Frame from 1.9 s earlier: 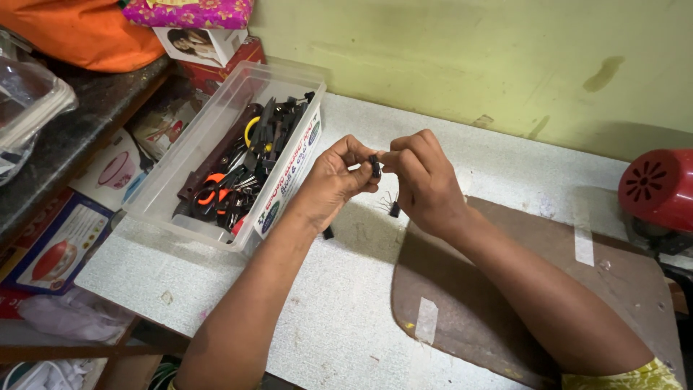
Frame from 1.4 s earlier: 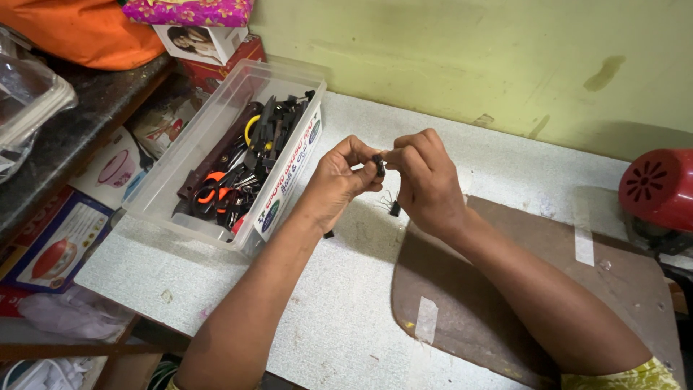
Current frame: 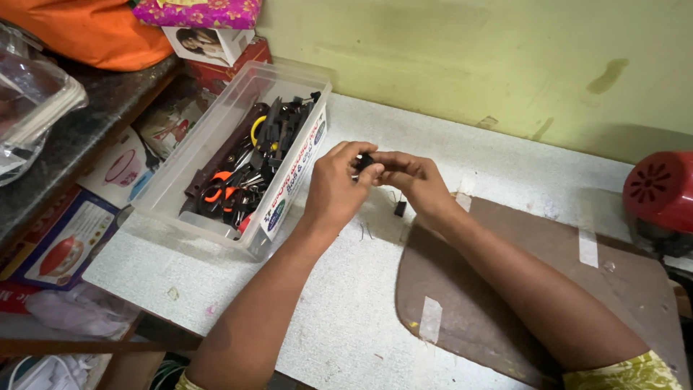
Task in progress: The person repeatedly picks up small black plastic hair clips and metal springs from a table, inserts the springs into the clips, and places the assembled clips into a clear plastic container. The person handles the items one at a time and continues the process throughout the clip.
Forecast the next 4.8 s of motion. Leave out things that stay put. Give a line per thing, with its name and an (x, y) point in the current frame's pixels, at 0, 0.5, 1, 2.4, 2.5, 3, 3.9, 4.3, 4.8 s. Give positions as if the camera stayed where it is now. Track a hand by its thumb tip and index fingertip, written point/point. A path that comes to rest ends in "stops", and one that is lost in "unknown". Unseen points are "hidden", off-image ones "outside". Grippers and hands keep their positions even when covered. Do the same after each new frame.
black binder clip: (400, 208) (400, 208) (400, 208) (398, 221) (400, 202) (396, 195) (381, 167) (378, 177) (379, 183)
left hand: (381, 166)/(374, 146) (372, 165)/(379, 142) (366, 165)/(368, 151) (265, 151)/(251, 156) (309, 158)/(304, 158) (388, 206)/(385, 196) (374, 174)/(370, 162) (374, 170)/(372, 155) (375, 166)/(374, 156)
right hand: (382, 174)/(371, 159) (385, 168)/(381, 160) (383, 165)/(386, 157) (390, 221)/(388, 209) (395, 226)/(386, 206) (401, 199)/(397, 190) (416, 214)/(408, 196) (390, 190)/(394, 185) (392, 191)/(397, 183)

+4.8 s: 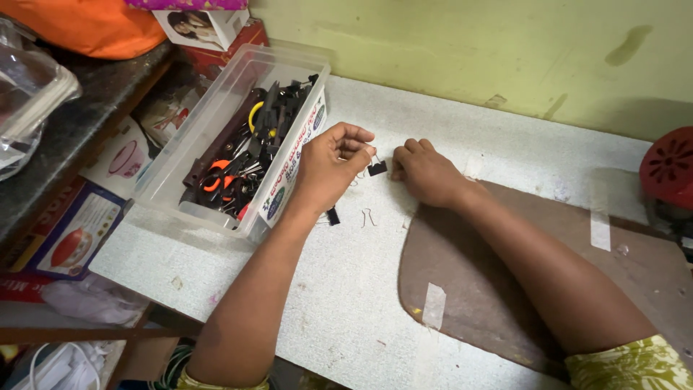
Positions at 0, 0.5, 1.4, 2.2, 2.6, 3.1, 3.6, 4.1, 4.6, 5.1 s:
black binder clip: (377, 168) (370, 173) (385, 178) (394, 169) (391, 174) (379, 157) (370, 147) (368, 144) (372, 148) (373, 149)
silver wire clip handle: hidden hidden (394, 163) hidden hidden (394, 146) (406, 135) (389, 137) stops
left hand: (372, 151)/(371, 140) (369, 155)/(369, 146) (379, 163)/(387, 161) (378, 160)/(386, 159) (384, 166)/(383, 156) (376, 153)/(387, 147) (367, 145)/(375, 141) (364, 142)/(375, 138) (368, 144)/(379, 140) (368, 146)/(379, 141)
right hand: (394, 176)/(398, 168) (392, 177)/(405, 163) (397, 171)/(406, 166) (395, 164)/(391, 166) (396, 172)/(394, 169) (404, 143)/(391, 131) (404, 140)/(400, 133) (390, 143)/(392, 134) stops

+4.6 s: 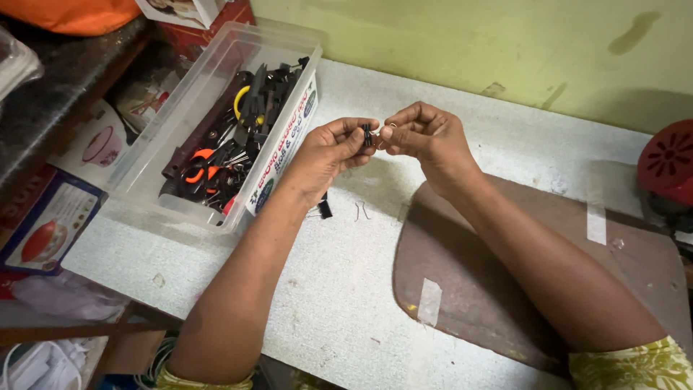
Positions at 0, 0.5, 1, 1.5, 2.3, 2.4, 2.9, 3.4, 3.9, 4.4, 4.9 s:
left hand: (363, 132)/(374, 127) (363, 133)/(375, 129) (364, 132)/(374, 129) (361, 125)/(368, 123) (360, 134)/(367, 131) (360, 135)/(366, 132) (365, 136)/(363, 137) stops
right hand: (390, 131)/(394, 124) (388, 130)/(393, 123) (388, 132)/(392, 127) (385, 134)/(382, 119) (382, 144)/(376, 125) (382, 145)/(378, 125) (385, 142)/(380, 126) (392, 133)/(389, 128) stops

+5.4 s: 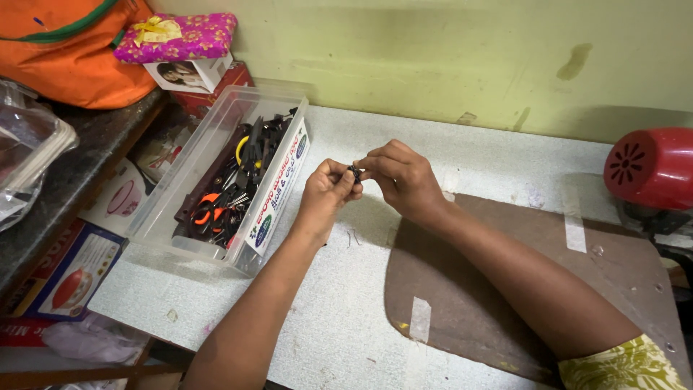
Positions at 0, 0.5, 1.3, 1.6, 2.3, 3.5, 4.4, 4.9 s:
black binder clip: hidden hidden hidden hidden hidden (310, 227) (325, 199) (333, 182)
silver wire clip handle: (363, 171) (362, 168) (349, 184) (352, 185) hidden hidden hidden hidden
silver wire clip handle: (352, 237) (352, 237) (352, 237) (352, 237) (352, 237) (352, 237) (354, 239) (389, 186)
left hand: (353, 170)/(350, 173) (349, 172)/(349, 171) (346, 171)/(337, 162) (350, 173)/(341, 164) (356, 169)/(353, 165) (227, 196)/(215, 178) (320, 215)/(315, 198) (335, 186)/(349, 179)
right hand: (366, 172)/(360, 165) (372, 174)/(366, 155) (360, 181)/(360, 177) (365, 186)/(359, 174) (367, 175)/(366, 171) (344, 209)/(346, 198) (356, 250)/(341, 235) (391, 175)/(390, 168)

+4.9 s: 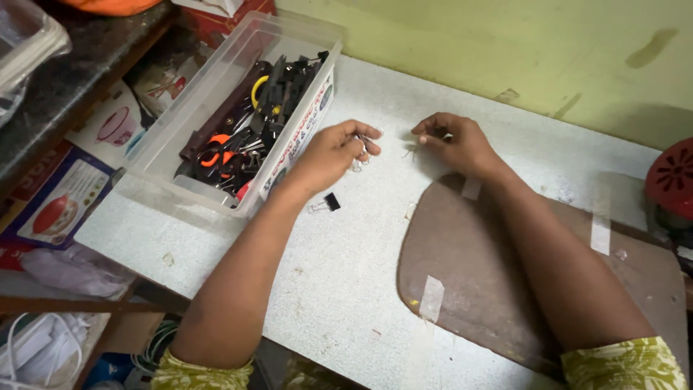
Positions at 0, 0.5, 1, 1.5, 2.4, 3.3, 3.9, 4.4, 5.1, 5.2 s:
black binder clip: (358, 139) (342, 122) (351, 144) (344, 133) (347, 126) (379, 152) (382, 156) (389, 153) (385, 145) (382, 146)
silver wire clip handle: (414, 153) hidden hidden hidden hidden (396, 151) (405, 152) (401, 152) (392, 152) (396, 148)
left hand: (360, 143)/(377, 138) (348, 125)/(362, 116) (350, 143)/(359, 145) (346, 133)/(356, 134) (353, 135)/(365, 120) (377, 157)/(389, 144) (380, 161)/(392, 151) (385, 162)/(391, 148) (380, 152)/(389, 137) (380, 149)/(389, 134)
right hand: (420, 140)/(420, 133) (411, 164)/(406, 149) (407, 164)/(407, 146) (409, 163)/(410, 151) (399, 159)/(400, 154) (398, 156)/(400, 148) (401, 160)/(402, 154) (402, 156)/(402, 150) (399, 153)/(399, 146) (406, 148)/(404, 141)

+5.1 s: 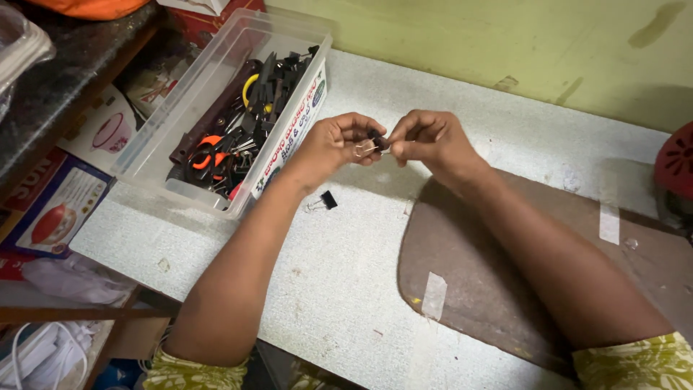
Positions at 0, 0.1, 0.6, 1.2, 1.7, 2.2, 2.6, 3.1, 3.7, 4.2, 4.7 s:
black binder clip: (379, 142) (376, 143) (380, 149) (381, 148) (376, 134) stops
silver wire clip handle: (388, 148) (391, 144) (391, 147) (390, 145) (385, 136) (387, 134) (388, 137) (387, 136) (386, 125) (385, 137) (386, 134)
left hand: (375, 149)/(384, 133) (374, 146)/(383, 131) (379, 152)/(390, 140) (378, 151)/(386, 137) (374, 141)/(382, 122) (377, 139)/(383, 122) (376, 139)/(383, 122) (376, 140)/(384, 123) (373, 133)/(379, 117) (378, 137)/(381, 119) (384, 143)/(386, 126)
right hand: (394, 150)/(394, 142) (400, 144)/(398, 137) (398, 147)/(403, 138) (399, 151)/(400, 142) (389, 146)/(388, 131) (389, 145)/(394, 135) (388, 147)/(395, 138) (390, 147)/(395, 137) (392, 133)/(391, 120) (394, 136)/(391, 127) (393, 138)/(395, 130)

